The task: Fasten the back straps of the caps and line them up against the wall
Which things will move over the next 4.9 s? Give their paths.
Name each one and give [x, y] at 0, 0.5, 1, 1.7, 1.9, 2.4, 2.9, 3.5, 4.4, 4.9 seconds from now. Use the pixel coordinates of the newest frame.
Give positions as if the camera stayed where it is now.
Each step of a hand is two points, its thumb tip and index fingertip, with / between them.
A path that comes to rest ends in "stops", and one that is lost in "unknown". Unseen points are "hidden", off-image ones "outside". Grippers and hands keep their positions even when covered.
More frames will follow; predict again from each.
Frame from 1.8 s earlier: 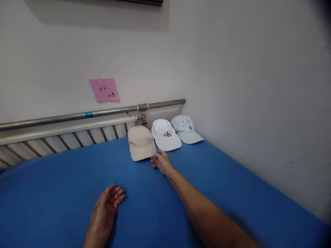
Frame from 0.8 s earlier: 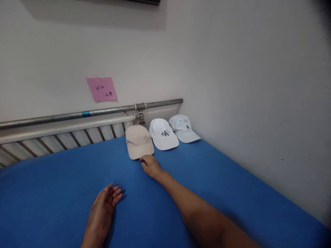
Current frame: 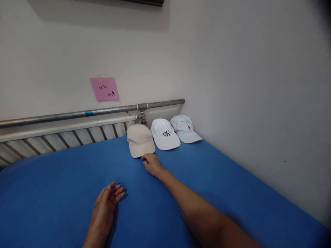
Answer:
navy baseball cap: hidden outside outside outside outside outside [135, 173] [135, 192] [129, 193] [129, 197]
left hand: [112, 185]/[116, 182] [112, 180]/[115, 181] [42, 244]/[46, 241] outside outside outside outside/[97, 247] [106, 180]/[105, 173] [102, 213]/[101, 209] [99, 212]/[97, 211]
right hand: [145, 161]/[140, 161] [144, 170]/[140, 172] [140, 188]/[140, 190] [141, 189]/[139, 190] [141, 189]/[140, 191] [140, 194]/[138, 194] [158, 188]/[150, 173] [152, 189]/[152, 187] [147, 196]/[143, 189] [146, 227]/[136, 225]

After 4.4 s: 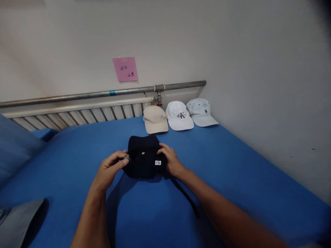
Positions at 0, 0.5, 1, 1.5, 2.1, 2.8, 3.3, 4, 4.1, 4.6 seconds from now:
navy baseball cap: [145, 158] [145, 160] [147, 166] stops
left hand: [128, 160]/[127, 159] [126, 159]/[124, 159] [136, 161]/[136, 160] [139, 164]/[139, 163] [136, 163]/[138, 163] [149, 170]/[149, 173] [142, 165]/[141, 163] [144, 167]/[144, 166] stops
right hand: [159, 161]/[156, 155] [158, 177]/[150, 174] [162, 170]/[156, 175] [157, 163]/[156, 160] [159, 161]/[157, 159] [153, 170]/[147, 169] [153, 165]/[153, 165] [151, 169]/[150, 168] stops

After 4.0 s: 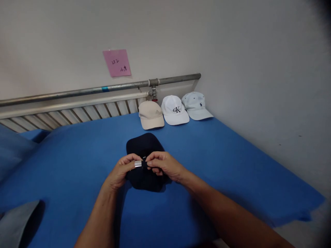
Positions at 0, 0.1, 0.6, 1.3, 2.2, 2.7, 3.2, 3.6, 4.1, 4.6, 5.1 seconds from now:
left hand: [141, 162]/[140, 162] [141, 162]/[141, 162] [141, 162]/[141, 163] [141, 162]/[141, 161] [142, 163]/[141, 162] [143, 163]/[142, 162] [142, 162]/[142, 159] [144, 162]/[142, 160] [143, 164]/[142, 161] [144, 167]/[142, 162] [145, 170]/[143, 164]

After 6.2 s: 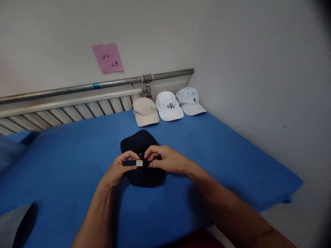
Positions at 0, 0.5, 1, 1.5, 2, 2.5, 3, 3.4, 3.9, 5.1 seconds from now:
left hand: [139, 165]/[137, 159] [140, 166]/[138, 160] [134, 171]/[137, 160] [138, 162]/[134, 168] [138, 162]/[134, 168] [139, 162]/[132, 168] [139, 167]/[133, 169] [140, 167]/[135, 170] [139, 172]/[136, 173] [134, 169]/[131, 171]
right hand: [151, 166]/[145, 161] [148, 164]/[144, 162] [144, 167]/[139, 165] [145, 166]/[140, 165] [145, 167]/[140, 166] [146, 167]/[139, 166] [141, 166]/[144, 168] [139, 167]/[145, 172] [139, 172]/[143, 174] [141, 165]/[145, 168]

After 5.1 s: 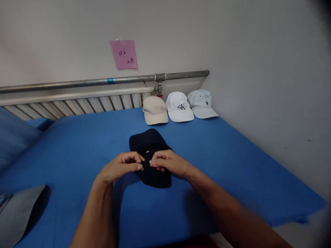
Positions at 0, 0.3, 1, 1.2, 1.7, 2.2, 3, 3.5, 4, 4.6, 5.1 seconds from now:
left hand: [143, 166]/[140, 167] [145, 165]/[141, 167] [144, 170]/[145, 166] [145, 172]/[151, 167] [143, 159]/[147, 152] [148, 158]/[147, 149] [150, 158]/[147, 150] [148, 156]/[145, 148] [150, 158]/[149, 150] [152, 164]/[151, 155] [151, 165]/[154, 159]
right hand: [150, 163]/[153, 166] [147, 165]/[145, 163] [151, 164]/[152, 161] [151, 164]/[151, 161] [151, 158]/[151, 159] [156, 157]/[154, 159] [154, 158]/[152, 161] [156, 158]/[152, 149] [155, 158]/[154, 157] [154, 163]/[157, 164] [162, 164]/[157, 162]

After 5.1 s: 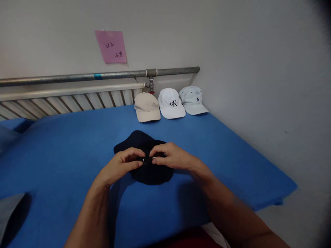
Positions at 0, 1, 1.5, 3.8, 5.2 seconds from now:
navy baseball cap: [145, 156] [145, 157] [144, 161] [119, 181] [125, 172]
left hand: [143, 163]/[146, 157] [149, 168]/[148, 168] [137, 173]/[135, 174] unknown
right hand: [155, 162]/[149, 160] [153, 161]/[153, 163] [163, 158]/[164, 160] [147, 161]/[147, 159] [148, 157]/[149, 156]

